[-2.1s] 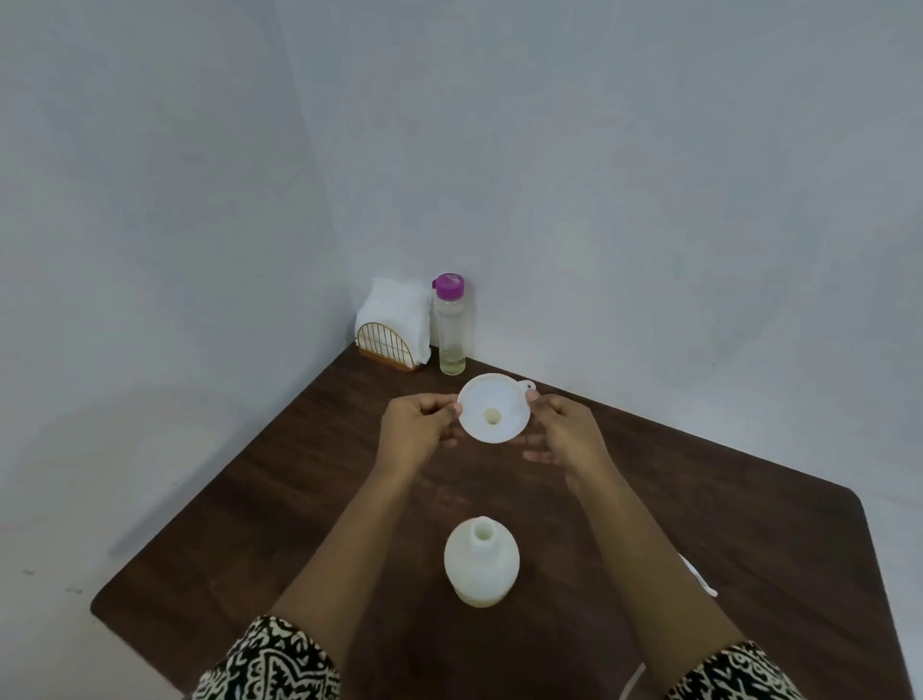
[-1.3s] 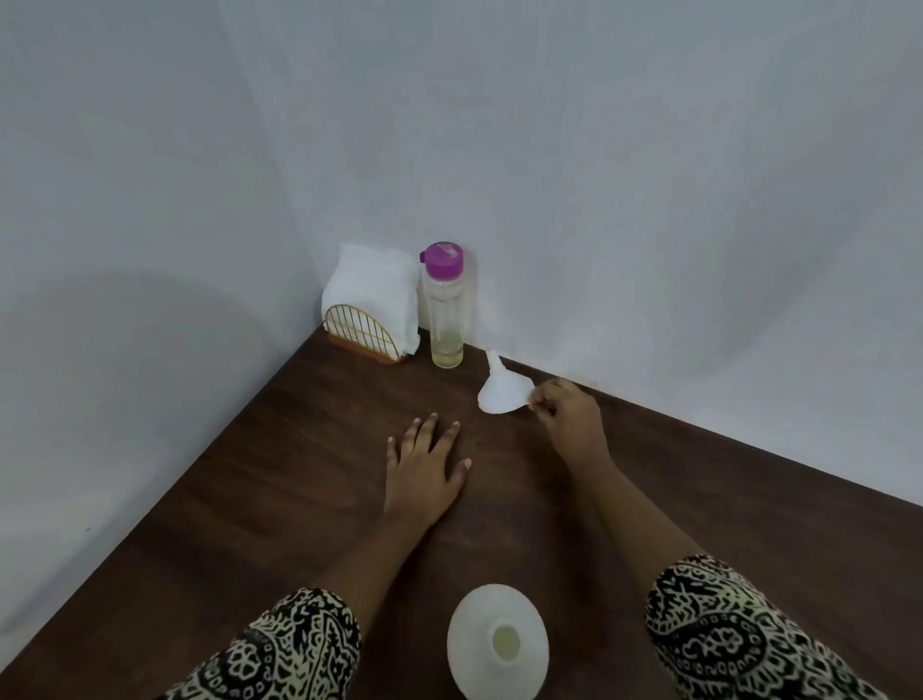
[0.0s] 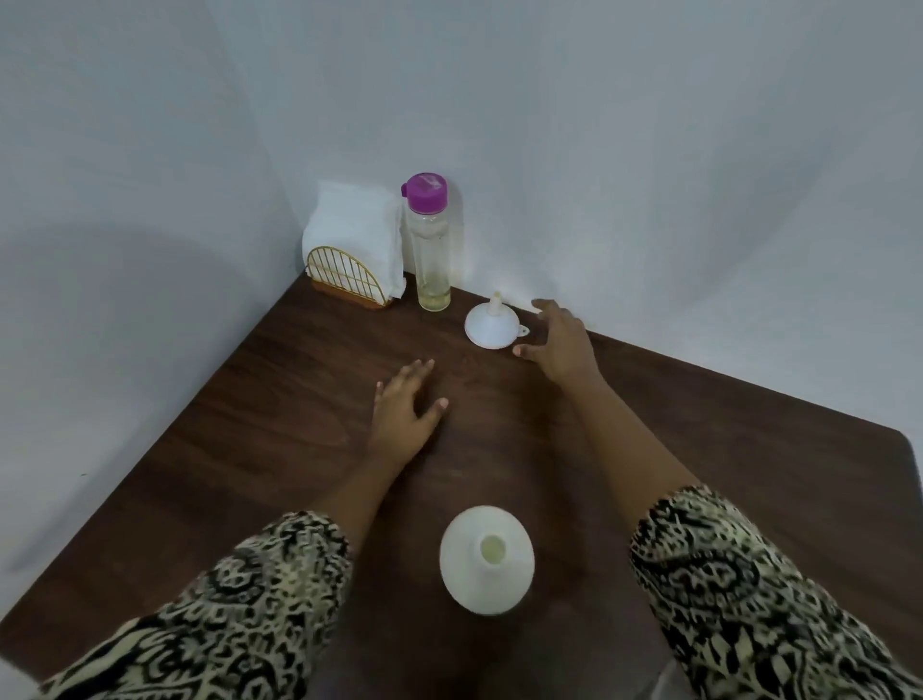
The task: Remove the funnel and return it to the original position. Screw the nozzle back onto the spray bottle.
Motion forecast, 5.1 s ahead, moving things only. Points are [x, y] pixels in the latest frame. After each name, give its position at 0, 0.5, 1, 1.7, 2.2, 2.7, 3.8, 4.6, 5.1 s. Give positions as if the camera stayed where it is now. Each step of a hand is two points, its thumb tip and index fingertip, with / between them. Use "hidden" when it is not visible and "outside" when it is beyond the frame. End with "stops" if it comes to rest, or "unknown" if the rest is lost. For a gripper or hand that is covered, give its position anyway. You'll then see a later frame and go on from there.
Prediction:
translucent spray bottle: [487, 560] [487, 560] [487, 560] [487, 560] [487, 560] [487, 560] [499, 575] [493, 587] [496, 583]
white trigger nozzle with tube: hidden [750, 635] [763, 619] [820, 530] [813, 329] [779, 377] [504, 612] [496, 599] [498, 598]
left hand: [444, 394]/[429, 358] [397, 626]/[418, 634] outside outside/[615, 699] [483, 525]/[490, 511] [519, 543]/[496, 517] [521, 582]/[478, 523] [516, 577]/[496, 524] [519, 578]/[497, 525]
right hand: [515, 349]/[536, 304] [686, 583]/[692, 570] [729, 569]/[746, 598] [716, 418]/[693, 438] [713, 308]/[690, 324] [712, 376]/[702, 373] [503, 550]/[483, 534] [466, 554]/[512, 520] [483, 572]/[497, 534]

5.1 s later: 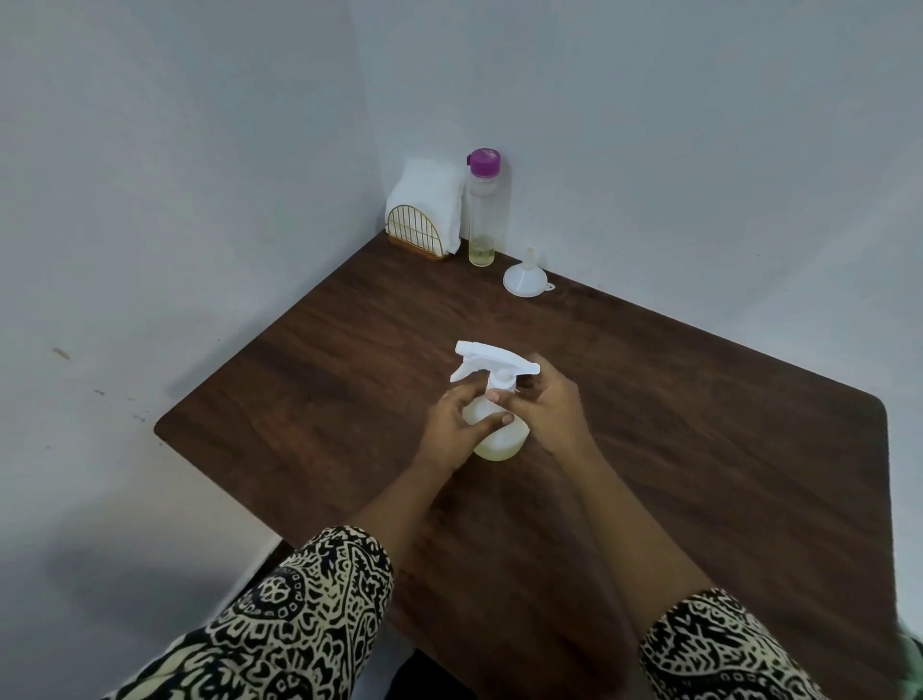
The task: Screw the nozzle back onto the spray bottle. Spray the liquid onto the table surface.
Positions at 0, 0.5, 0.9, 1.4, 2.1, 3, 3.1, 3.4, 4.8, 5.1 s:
translucent spray bottle: [499, 432] [495, 429] [494, 432] [492, 430] [499, 424] [506, 422] [508, 424] [509, 426] [586, 585] [608, 663]
white trigger nozzle with tube: [495, 362] [494, 365] [498, 358] [508, 360] [511, 359] [523, 365] [524, 366] [526, 369] [590, 458] [582, 507]
left hand: [515, 412]/[504, 385] [512, 414]/[503, 387] [511, 418]/[504, 392] [512, 417]/[502, 388] [534, 438]/[479, 390] [526, 453]/[507, 407] [532, 454]/[504, 396] [532, 456]/[503, 394] [431, 496]/[400, 453] [431, 500]/[400, 456]
right hand: [489, 392]/[503, 376] [501, 395]/[495, 368] [475, 393]/[503, 355] [482, 386]/[505, 377] [486, 393]/[504, 375] [481, 409]/[507, 377] [503, 405]/[498, 381] [499, 396]/[502, 394] [561, 474]/[566, 454] [555, 523]/[548, 509]

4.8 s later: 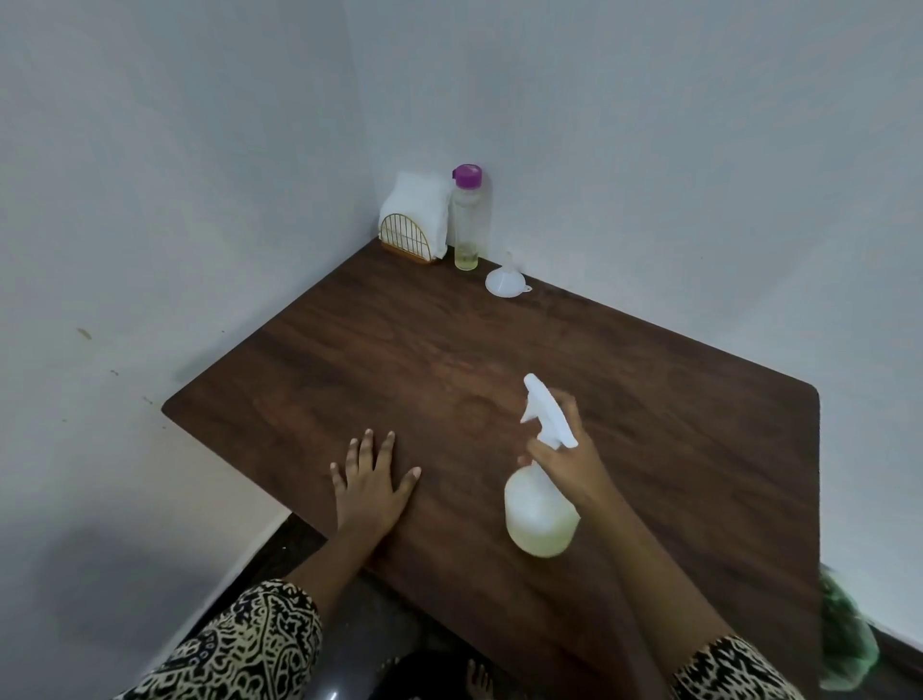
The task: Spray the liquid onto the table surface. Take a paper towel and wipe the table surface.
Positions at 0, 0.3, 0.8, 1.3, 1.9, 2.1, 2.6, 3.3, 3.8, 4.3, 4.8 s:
translucent spray bottle: [541, 509] [561, 571] [574, 597] [567, 578] [572, 470] [576, 442] [571, 325] [581, 293] stops
white trigger nozzle with tube: [548, 411] [542, 451] [553, 466] [560, 459] [598, 415] [600, 388] [591, 271] [601, 239] [596, 233] stops
left hand: [416, 465]/[388, 429] [416, 466]/[388, 432] [416, 468]/[389, 433] [417, 467]/[387, 432] [571, 488]/[556, 440] [574, 456]/[559, 412] [528, 349]/[514, 310] [529, 353]/[517, 310] [401, 251]/[393, 235] [402, 242]/[400, 203] [402, 249]/[399, 203]
right hand: [527, 434]/[532, 418] [522, 476]/[516, 464] [528, 471]/[535, 466] [533, 462]/[537, 451] [553, 461]/[588, 428] [567, 433]/[594, 417] [568, 312]/[598, 289] [580, 284]/[602, 266] [456, 255]/[462, 250] [422, 197]/[423, 180] [422, 189]/[425, 181]

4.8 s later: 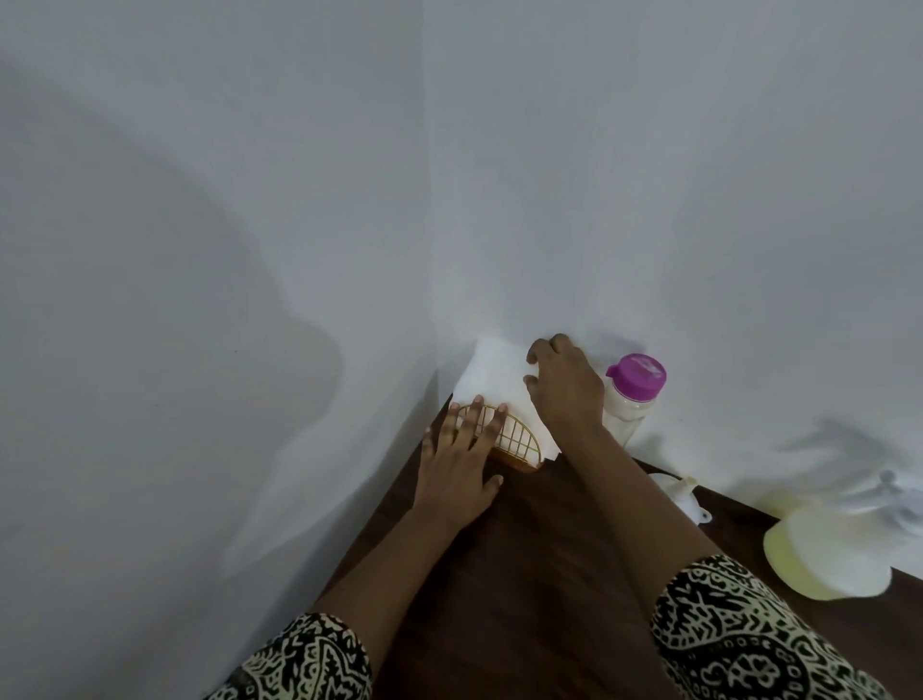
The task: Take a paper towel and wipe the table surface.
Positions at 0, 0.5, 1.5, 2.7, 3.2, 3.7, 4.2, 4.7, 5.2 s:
white paper towel: hidden [499, 386] [619, 627] outside outside outside outside outside [634, 692]
left hand: [504, 469]/[498, 399] [502, 471]/[498, 399] [567, 599]/[665, 633] outside outside outside outside/[408, 658] [430, 684]/[413, 621] [427, 682]/[413, 620]
right hand: [534, 372]/[535, 357] [533, 369]/[525, 362] [653, 634]/[639, 617] outside outside outside outside outside outside/[637, 662]

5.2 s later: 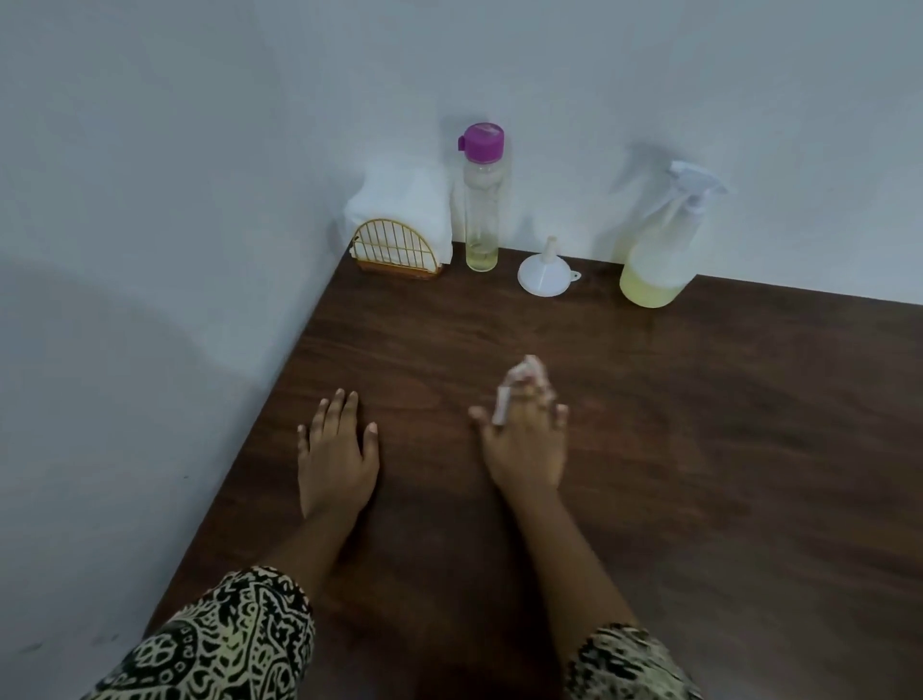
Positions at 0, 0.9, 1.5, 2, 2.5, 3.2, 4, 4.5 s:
white paper towel: [522, 385] [541, 355] [385, 338] [372, 332] [329, 382] [353, 434] [490, 484] [413, 527]
left hand: [368, 426]/[348, 393] [354, 428]/[335, 396] [323, 429]/[293, 405] [281, 452]/[288, 415] [258, 455]/[250, 420] [261, 453]/[258, 417] [274, 536]/[264, 495] [298, 559]/[278, 519]
right hand: [478, 406]/[525, 372] [493, 375]/[542, 346] [354, 372]/[381, 327] [323, 368]/[366, 325] [284, 428]/[322, 376] [305, 499]/[345, 461] [441, 550]/[482, 489] [385, 610]/[402, 529]

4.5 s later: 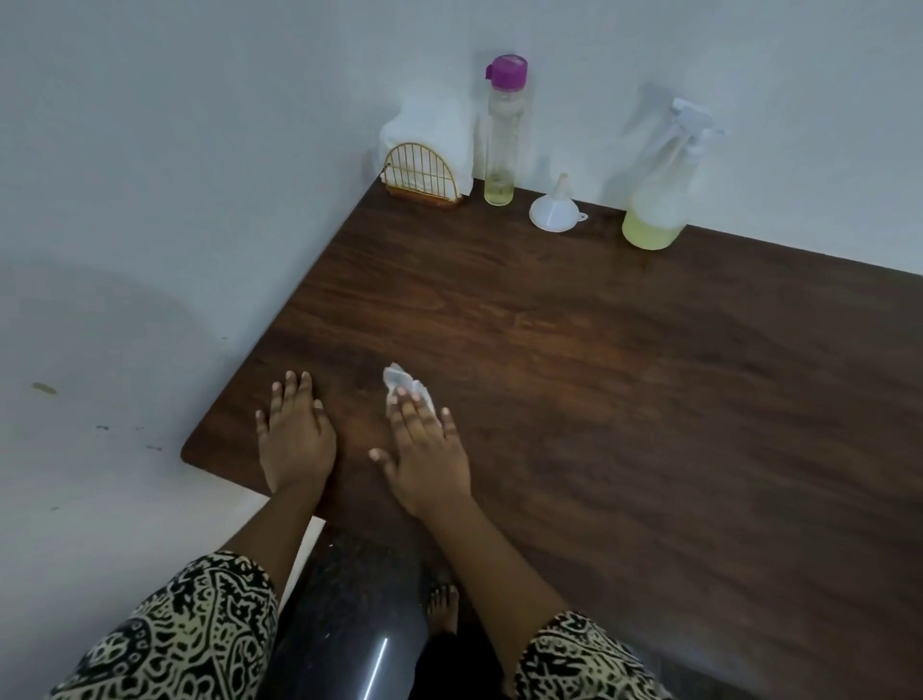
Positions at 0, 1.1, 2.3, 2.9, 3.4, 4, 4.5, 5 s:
white paper towel: [408, 388] [580, 418] [585, 295] [595, 242] [602, 234] [565, 241] [569, 254] [575, 282]
left hand: [311, 403]/[298, 374] [458, 436]/[436, 401] [494, 326]/[471, 298] [482, 292]/[472, 271] [471, 268]/[437, 228] stops
right hand: [378, 444]/[399, 392] [522, 461]/[566, 414] [538, 314]/[571, 288] [553, 260]/[586, 237] [547, 234]/[595, 232] [524, 265]/[552, 243] [588, 252]/[576, 230] [592, 288]/[596, 279]

